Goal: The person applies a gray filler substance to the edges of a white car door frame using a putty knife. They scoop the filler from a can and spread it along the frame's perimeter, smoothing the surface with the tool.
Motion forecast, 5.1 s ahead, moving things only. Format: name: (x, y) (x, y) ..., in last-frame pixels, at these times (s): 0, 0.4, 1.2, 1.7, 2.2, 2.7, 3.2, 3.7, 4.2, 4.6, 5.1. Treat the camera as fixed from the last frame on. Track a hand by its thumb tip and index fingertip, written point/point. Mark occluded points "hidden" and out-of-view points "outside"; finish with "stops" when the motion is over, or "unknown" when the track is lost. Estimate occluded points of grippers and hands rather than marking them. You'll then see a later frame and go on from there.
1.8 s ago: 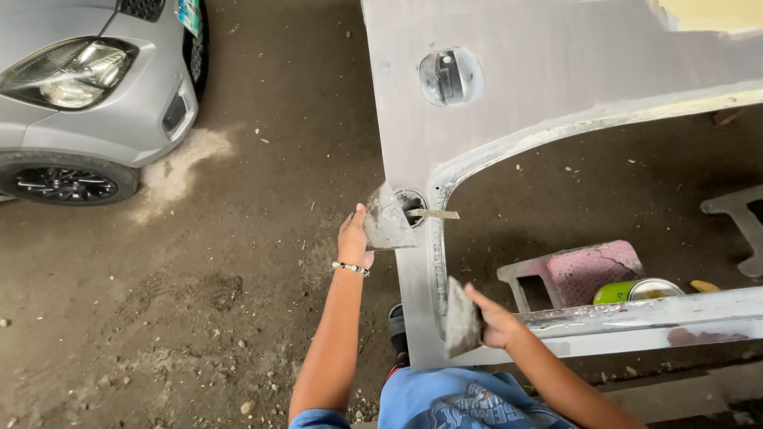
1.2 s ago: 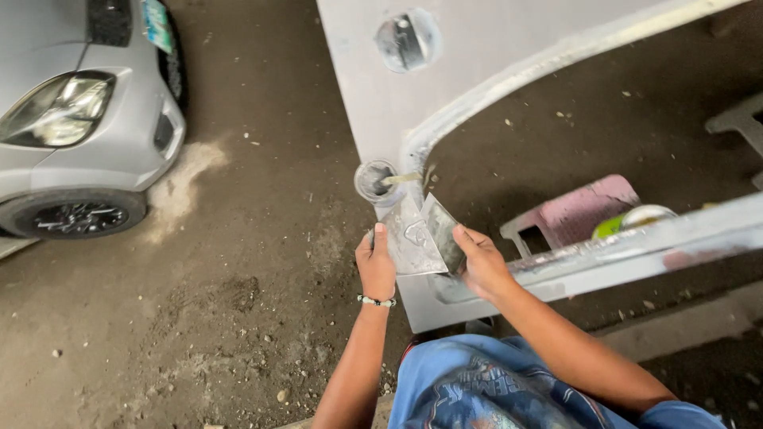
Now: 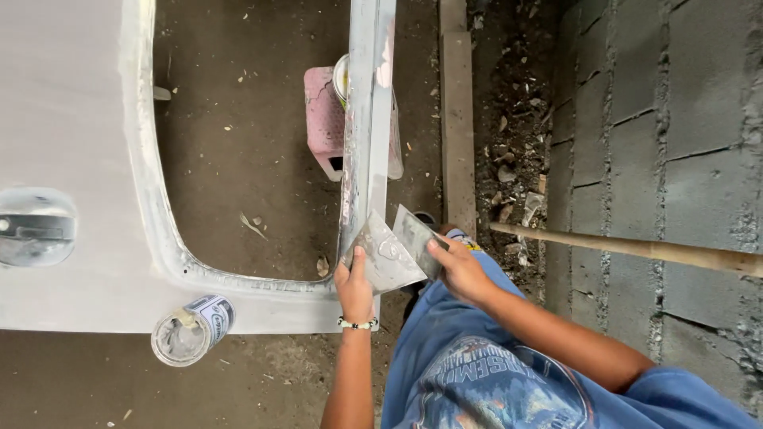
wide metal putty knife: (384, 257) (379, 257) (229, 354) (216, 388) (274, 364) (292, 349) (293, 305) (308, 321) (310, 336) (274, 398) (298, 403)
dark-stained metal putty knife: (418, 240) (420, 285) (311, 290) (281, 327) (241, 318) (294, 316) (337, 239) (309, 279) (333, 299) (332, 313) (326, 342)
left hand: (358, 250)/(363, 242) (348, 250)/(358, 247) (197, 388)/(195, 367) (222, 400)/(201, 387) (273, 375)/(262, 363) (254, 380)/(261, 349) (266, 330)/(271, 306) (289, 338)/(294, 327) (289, 361)/(291, 340) (272, 428)/(270, 405) (313, 423)/(287, 421)
right hand: (431, 243)/(414, 243) (436, 270)/(428, 273) (312, 278)/(306, 270) (282, 324)/(272, 321) (235, 305)/(224, 301) (314, 315)/(291, 312) (331, 224)/(329, 223) (317, 273)/(316, 273) (342, 302)/(341, 296) (331, 309)/(334, 302) (326, 340)/(315, 338)

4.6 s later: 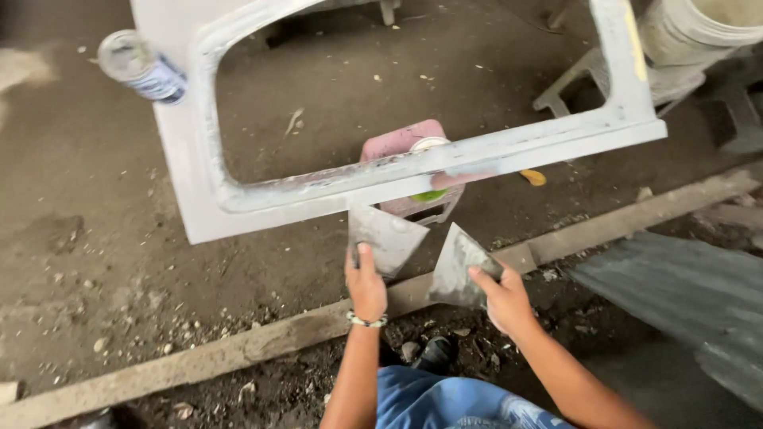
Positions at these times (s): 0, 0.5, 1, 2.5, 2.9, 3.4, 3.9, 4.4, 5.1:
wide metal putty knife: (383, 238) (384, 262) (384, 287) (368, 255) (359, 269) (353, 267) (337, 268) (340, 252) (336, 251)
dark-stained metal putty knife: (461, 269) (447, 275) (415, 288) (381, 264) (379, 223) (379, 215) (380, 229) (389, 215) (365, 200)
left hand: (363, 246)/(368, 234) (421, 296)/(417, 270) (358, 290)/(375, 276) (371, 279)/(364, 259) (356, 286)/(349, 267) (349, 285)/(343, 267) (333, 286)/(328, 268) (333, 270)/(330, 253) (329, 269)/(326, 252)
right hand: (473, 270)/(468, 267) (452, 275)/(446, 262) (428, 287)/(413, 268) (391, 283)/(371, 259) (390, 242)/(375, 220) (383, 236)/(365, 211) (392, 249)/(366, 224) (398, 235)/(378, 210) (371, 215)/(352, 192)

